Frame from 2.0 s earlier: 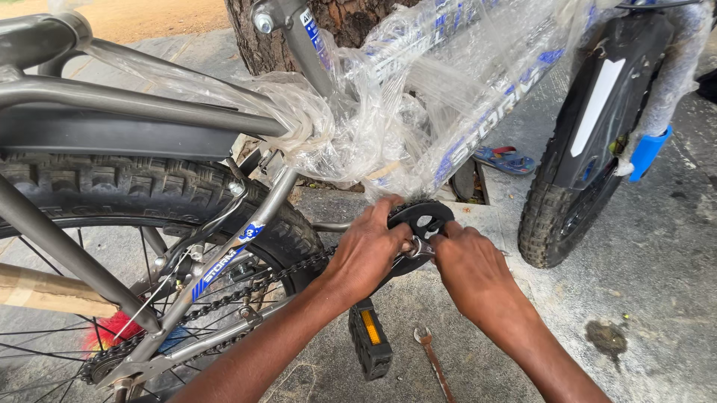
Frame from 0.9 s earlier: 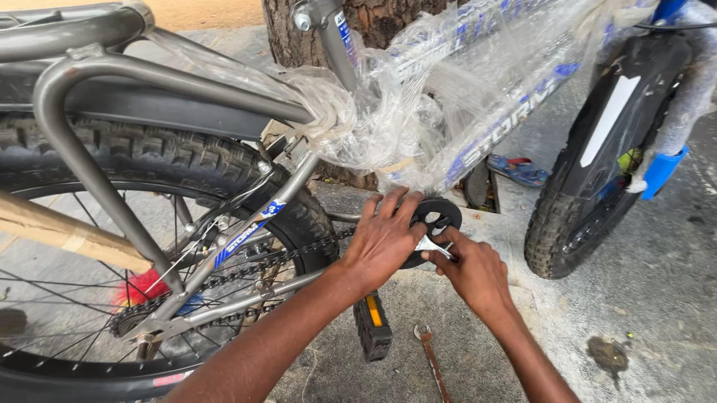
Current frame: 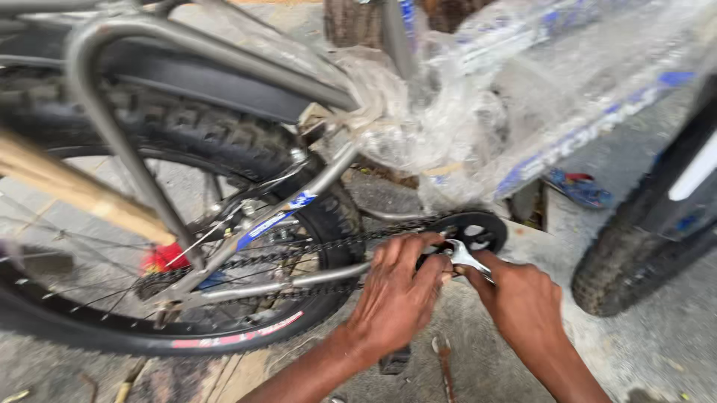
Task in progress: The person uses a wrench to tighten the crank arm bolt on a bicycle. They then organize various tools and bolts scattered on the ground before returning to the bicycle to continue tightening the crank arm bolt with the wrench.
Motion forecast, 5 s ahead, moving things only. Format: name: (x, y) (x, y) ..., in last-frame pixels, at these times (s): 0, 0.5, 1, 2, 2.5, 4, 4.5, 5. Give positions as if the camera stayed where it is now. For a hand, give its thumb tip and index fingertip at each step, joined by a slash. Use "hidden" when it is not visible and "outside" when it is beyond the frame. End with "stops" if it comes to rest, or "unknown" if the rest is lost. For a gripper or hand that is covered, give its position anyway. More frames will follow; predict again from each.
silver open-end wrench: (470, 261) (405, 318) (429, 339) hidden hidden hidden hidden hidden
black pedal with orange reflector: (394, 356) (394, 356) (395, 348) (409, 348) (419, 353) (435, 335) (436, 329) (444, 332)
left hand: (435, 280)/(441, 265) (350, 314)/(360, 343) (365, 299)/(394, 331) (430, 334)/(399, 334) (436, 340)/(410, 342) (409, 307)/(432, 314) (405, 299)/(425, 306) (416, 306)/(425, 309)
right hand: (469, 275)/(476, 259) (389, 330)/(411, 312) (428, 341)/(424, 336) (441, 296)/(425, 283) (443, 309)/(443, 305) (457, 305)/(454, 301) (450, 307)/(449, 302) (470, 315)/(458, 308)

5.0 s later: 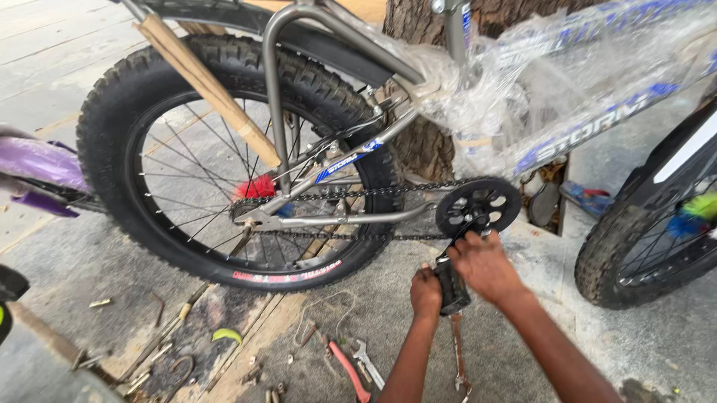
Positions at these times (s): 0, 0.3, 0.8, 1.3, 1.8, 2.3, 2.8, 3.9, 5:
black pedal with orange reflector: (450, 285) (441, 281) (451, 286) (459, 289) (481, 291) hidden hidden (523, 282) (523, 282)
left hand: (427, 266)/(434, 273) (457, 287)/(443, 267) (453, 297)/(455, 278) (444, 300)/(442, 282) (481, 296)/(469, 279) (483, 308)/(479, 298) (485, 304)/(468, 284) (464, 246)/(462, 229) (496, 284)/(498, 273)
right hand: (474, 264)/(464, 259) (478, 254)/(471, 248) (473, 256)/(466, 251) (475, 260)/(468, 253) (477, 266)/(476, 254) (477, 263)/(475, 253) (473, 258)/(474, 254) (476, 282)/(467, 271) (599, 242)/(600, 243)

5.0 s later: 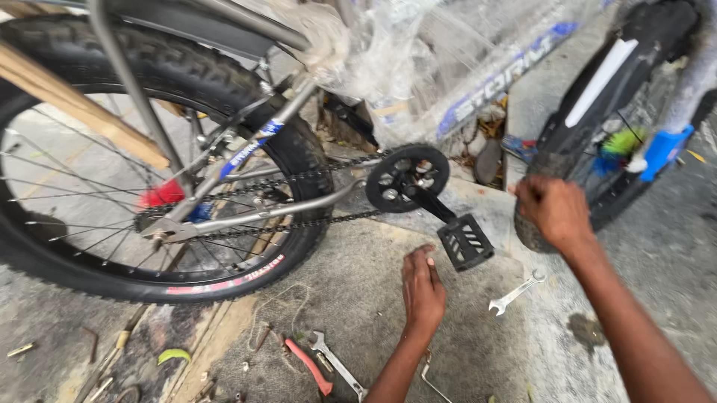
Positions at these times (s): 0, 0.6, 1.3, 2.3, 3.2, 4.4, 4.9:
silver open-end wrench: (515, 293) (515, 293) (622, 247) (598, 211) (473, 206) (452, 222) (468, 214)
left hand: (430, 257)/(431, 246) (482, 304)/(486, 305) (519, 305)/(524, 298) (509, 320)/(519, 320) (459, 244)/(446, 243) (459, 246)/(449, 250) (456, 247)/(449, 252)
right hand: (522, 198)/(523, 199) (544, 311)/(546, 302) (558, 297)/(551, 287) (535, 266)/(541, 262) (448, 205)/(445, 189) (448, 194)/(445, 193) (462, 194)/(462, 193)

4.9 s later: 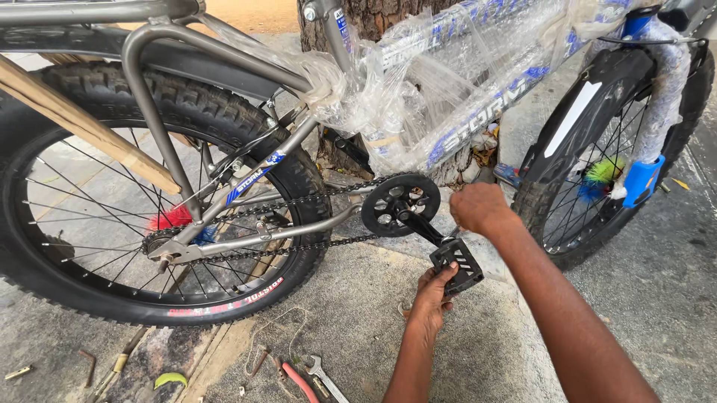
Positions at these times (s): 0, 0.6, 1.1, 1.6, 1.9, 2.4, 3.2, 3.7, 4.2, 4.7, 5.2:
silver open-end wrench: (458, 227) (485, 230) (508, 233) (445, 221) (434, 228) (454, 220) (453, 221) (465, 207) (460, 211) (461, 210) (467, 213)
left hand: (456, 264)/(450, 270) (459, 269)/(458, 274) (454, 265)/(452, 278) (458, 267)/(452, 278) (459, 268)/(448, 273) (458, 268)/(451, 279) (454, 267)/(447, 281) (461, 263)/(452, 275) (412, 238)/(391, 228) (390, 182)/(384, 182) (378, 186)/(382, 185)
right hand: (461, 213)/(462, 212) (491, 275)/(487, 276) (511, 238)/(508, 220) (443, 221)/(441, 213) (437, 232)/(432, 226) (446, 210)/(454, 226) (444, 208)/(457, 205) (454, 203)/(468, 195) (447, 202)/(445, 217) (448, 196)/(454, 200) (451, 193)/(460, 196)

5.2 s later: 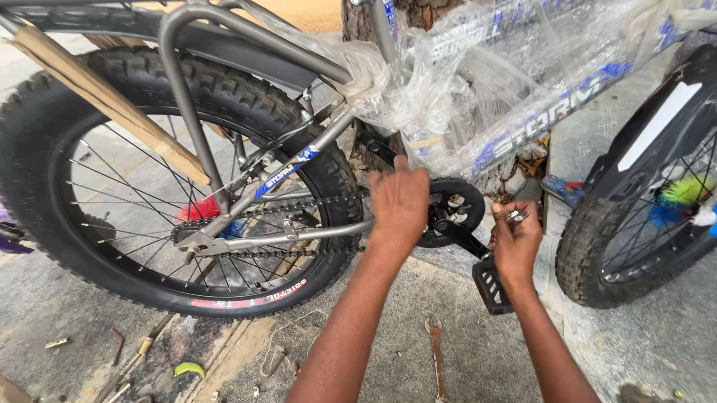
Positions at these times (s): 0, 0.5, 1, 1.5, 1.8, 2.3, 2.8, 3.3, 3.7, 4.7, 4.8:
silver open-end wrench: (507, 227) (549, 258) (565, 233) (500, 234) (496, 215) (484, 235) (470, 236) (465, 240) (466, 245) (506, 230) (504, 234)
left hand: (411, 190)/(415, 189) (402, 236)/(393, 221) (436, 265)/(421, 246) (502, 301)/(470, 277) (506, 306)/(461, 279) (507, 306)/(493, 310) (507, 308)/(491, 311) (508, 310)/(492, 314) (510, 309)/(495, 311) (508, 306)/(494, 312) (506, 309)/(491, 315)
right hand: (491, 203)/(501, 208) (550, 228)/(544, 238) (589, 192)/(564, 202) (506, 195)/(493, 206) (493, 185)/(482, 188) (463, 237)/(456, 237) (460, 247)/(454, 237) (449, 239)/(448, 229) (455, 242)/(453, 236) (505, 203)/(513, 212) (497, 207)/(502, 210)

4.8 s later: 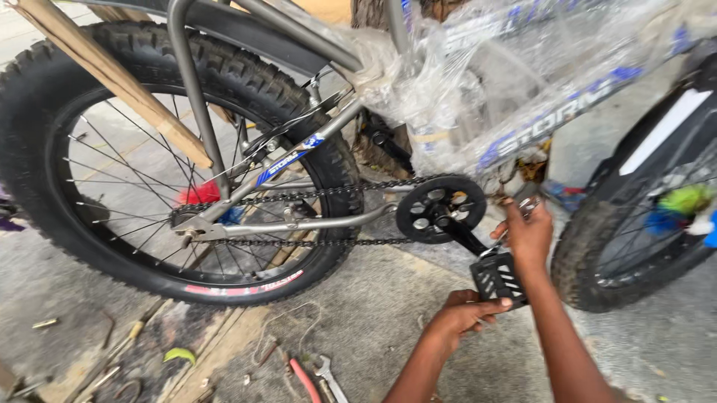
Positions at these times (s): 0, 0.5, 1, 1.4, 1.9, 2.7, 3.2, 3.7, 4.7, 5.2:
silver open-end wrench: (512, 227) (501, 233) (518, 236) (511, 231) (504, 223) (540, 204) (513, 228) (514, 227) (515, 226) (426, 235)
left hand: (511, 302)/(494, 309) (441, 360)/(438, 349) (401, 357)/(401, 351) (400, 350)/(400, 345) (449, 373)/(450, 364) (441, 308)/(435, 303) (515, 278)/(488, 265) (517, 282)/(481, 271) (518, 282)/(483, 280) (513, 300)/(484, 289)
right hand: (507, 200)/(511, 203) (486, 219)/(493, 238) (515, 214)/(508, 226) (493, 222)/(494, 233) (493, 218)/(493, 221) (528, 180)/(510, 194) (499, 207)/(493, 219) (512, 201)/(508, 219) (506, 207)/(496, 218) (403, 230)/(411, 252)

